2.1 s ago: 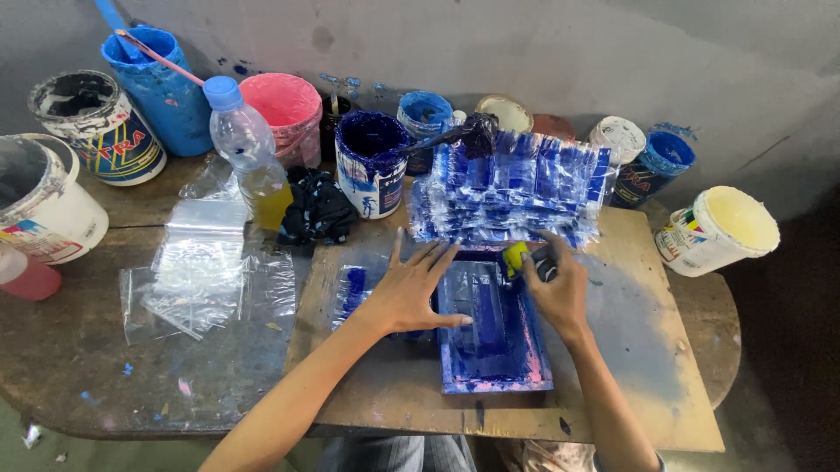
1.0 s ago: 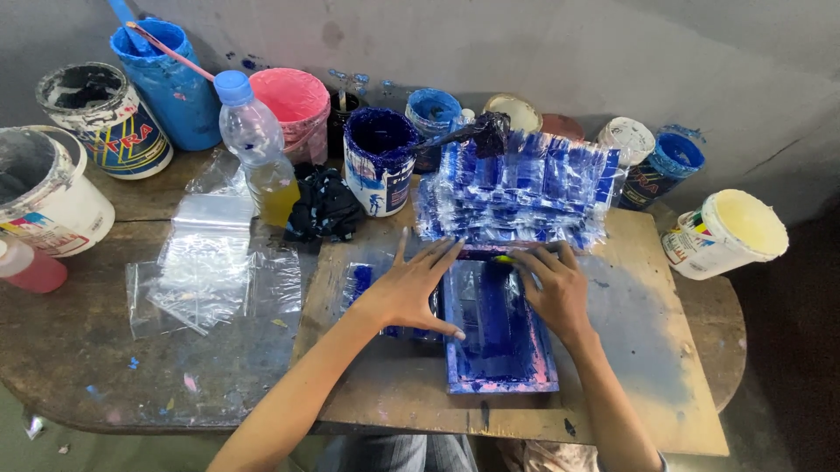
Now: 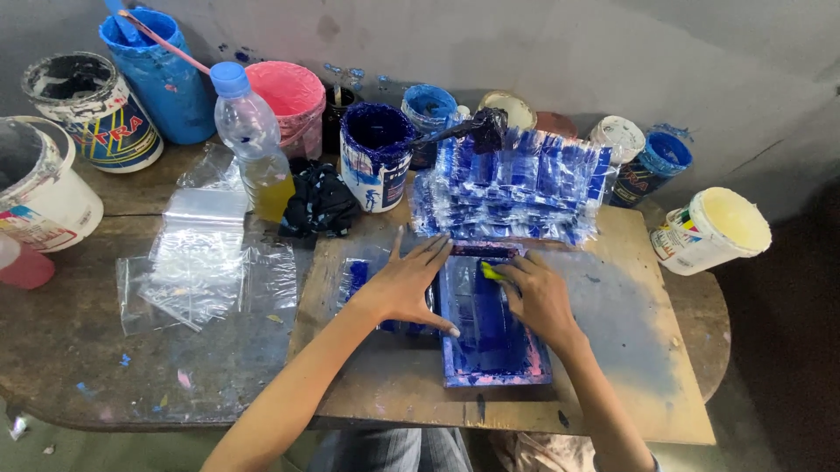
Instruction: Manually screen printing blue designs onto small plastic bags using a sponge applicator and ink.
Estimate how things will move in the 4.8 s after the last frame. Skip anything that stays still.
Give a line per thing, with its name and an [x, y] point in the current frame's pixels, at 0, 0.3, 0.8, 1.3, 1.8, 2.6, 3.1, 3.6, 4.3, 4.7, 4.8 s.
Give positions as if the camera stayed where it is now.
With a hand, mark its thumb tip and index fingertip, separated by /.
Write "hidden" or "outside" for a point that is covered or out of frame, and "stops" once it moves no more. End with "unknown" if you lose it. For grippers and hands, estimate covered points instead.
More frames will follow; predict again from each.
yellow sponge applicator: [490, 271] [484, 286] [485, 306] [488, 327] [491, 339] [507, 325] [500, 332] [496, 325] [489, 286] [486, 261] [487, 256]
right hand: [502, 282]/[496, 275] [499, 295]/[491, 291] [499, 316]/[490, 312] [507, 342]/[495, 325] [511, 353]/[496, 339] [522, 327]/[514, 311] [506, 330]/[499, 319] [502, 324]/[500, 314] [496, 284]/[495, 274] [494, 260]/[494, 253] [494, 256]/[497, 248]

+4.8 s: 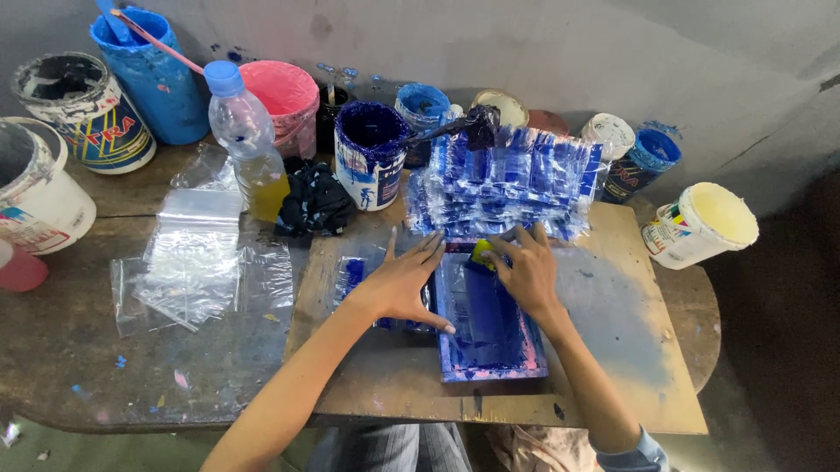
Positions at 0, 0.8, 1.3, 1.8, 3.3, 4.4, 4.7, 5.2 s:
yellow sponge applicator: [482, 253] [512, 266] [513, 273] [515, 272] [517, 269] [586, 242] [543, 256] [524, 264]
blue screen printing frame: [490, 311] [488, 313] [486, 313] [486, 313] [489, 306] [554, 272] [514, 291] [497, 303]
plastic bag with blue stripes: [370, 283] [370, 283] [385, 301] [388, 301] [391, 295] [402, 291] [398, 291] [392, 289]
left hand: [459, 333]/[443, 249] [355, 248]/[350, 242] [344, 276]/[345, 251] [344, 285]/[343, 247] [341, 281]/[319, 231] [322, 268]/[327, 260] [320, 268]/[324, 250] [322, 267]/[320, 252]
right hand: [489, 253]/[492, 244] [515, 261]/[521, 249] [517, 268]/[523, 246] [519, 295]/[528, 248] [530, 292]/[533, 247] [592, 262]/[592, 237] [544, 274]/[541, 242] [530, 282]/[528, 247]

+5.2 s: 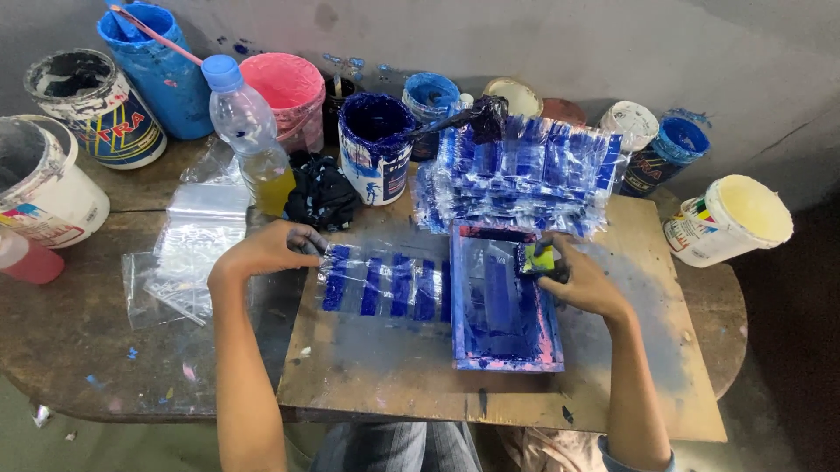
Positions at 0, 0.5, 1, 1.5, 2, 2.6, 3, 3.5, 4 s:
yellow sponge applicator: [535, 260] [532, 262] [530, 260] [528, 239] [508, 248] [505, 285] [494, 306] [502, 259] [487, 277]
plastic bag with blue stripes: [396, 285] [352, 274] stops
left hand: [326, 261]/[326, 246] [346, 231]/[345, 220] [438, 306]/[444, 256] [449, 322]/[452, 269] [448, 323]/[450, 271] [451, 328]/[449, 272] stops
right hand: [541, 278]/[539, 241] [537, 280]/[544, 242] [529, 261]/[538, 236] [531, 240]/[534, 226] [522, 251]/[517, 249] [523, 302]/[515, 290] [505, 322]/[504, 307] [512, 263]/[511, 262] [503, 283]/[496, 281]

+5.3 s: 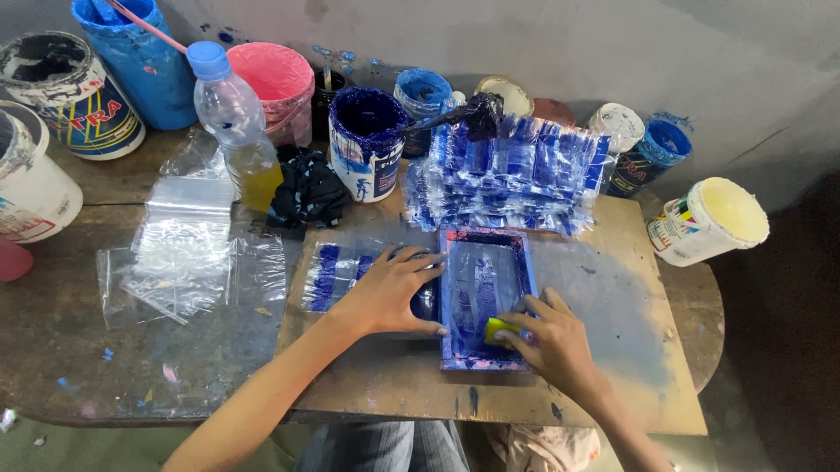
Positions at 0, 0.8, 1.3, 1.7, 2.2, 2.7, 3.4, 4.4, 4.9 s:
yellow sponge applicator: [499, 332] [491, 256] [516, 255] [525, 257] [522, 261] [523, 262] [525, 262] [530, 258] [604, 254]
blue screen printing frame: [491, 300] [491, 300] [491, 300] [491, 300] [488, 306] [489, 306] [493, 303] [500, 297] [564, 283]
plastic bag with blue stripes: [341, 275] [341, 275] [341, 275] [341, 275] [341, 275] [378, 290] [382, 291] [388, 290] [404, 292]
left hand: [445, 335]/[442, 267] [446, 332]/[442, 270] [445, 330]/[442, 269] [434, 294]/[430, 258] [330, 232]/[328, 232] [355, 261]/[344, 226] [359, 264]/[335, 215] [357, 264]/[336, 219] [349, 262]/[353, 246]
right hand: [500, 334]/[502, 316] [497, 257]/[500, 250] [514, 252]/[530, 252] [517, 255]/[539, 248] [522, 254]/[545, 251] [524, 284]/[537, 247] [528, 296]/[544, 241] [538, 287]/[552, 241] [590, 286]/[604, 248]

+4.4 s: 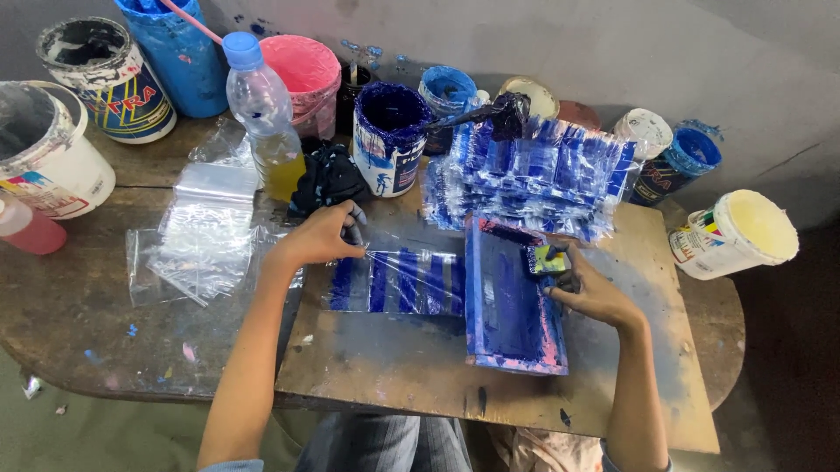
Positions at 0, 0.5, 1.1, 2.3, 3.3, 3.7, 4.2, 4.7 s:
yellow sponge applicator: [547, 260] [624, 259] [670, 299] stops
blue screen printing frame: [514, 296] [581, 287] [629, 326] stops
plastic bag with blue stripes: [404, 282] [420, 285] [426, 289] [426, 286] [562, 158] [554, 156] [546, 160] [546, 160]
left hand: [375, 255]/[356, 210] [367, 252]/[371, 237] [369, 244]/[366, 238] [339, 272]/[342, 237] [489, 114]/[470, 113] [475, 116]/[464, 111] [506, 244]/[518, 213] [466, 294]/[471, 270]
right hand: [554, 289]/[571, 243] [607, 290]/[624, 253] [666, 327]/[689, 277] [525, 279]/[524, 273] [661, 166]/[668, 152] [641, 165]/[649, 152] [638, 200]/[648, 180] [543, 279]/[530, 260]

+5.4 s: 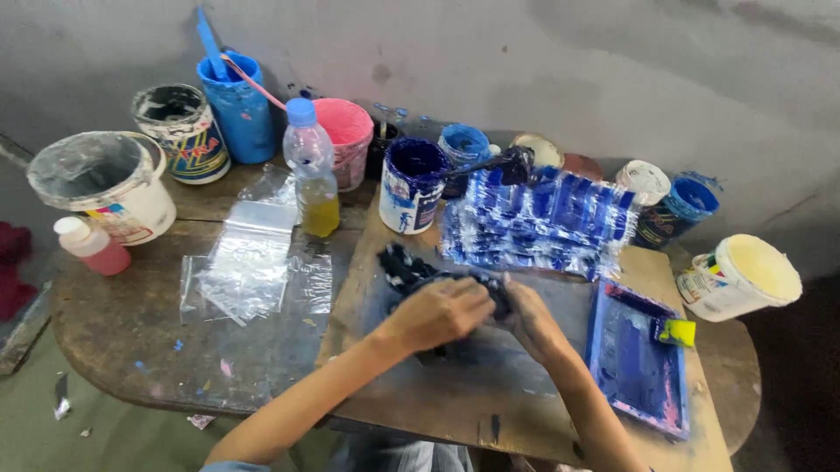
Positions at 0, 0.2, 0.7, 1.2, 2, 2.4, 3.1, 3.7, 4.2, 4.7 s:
black rag: [433, 282] [476, 286] [445, 295] [447, 298] [459, 306] [446, 307] [467, 323] [459, 345] [455, 324] [458, 332]
left hand: [489, 308]/[484, 300] [491, 350]/[491, 331] [461, 383]/[457, 353] [458, 386]/[458, 358] [457, 388]/[438, 340] [458, 399]/[461, 373] [467, 419]/[459, 376] [467, 413]/[456, 382] [458, 403]/[443, 369] [451, 383]/[429, 354]
right hand: [496, 280]/[483, 274] [529, 272]/[529, 261] [468, 325]/[453, 322] [498, 308]/[480, 311] [471, 328]/[465, 325] [464, 356]/[438, 318] [498, 300]/[471, 297] [460, 351]/[439, 335] [473, 342]/[462, 322] [477, 332]/[463, 323]

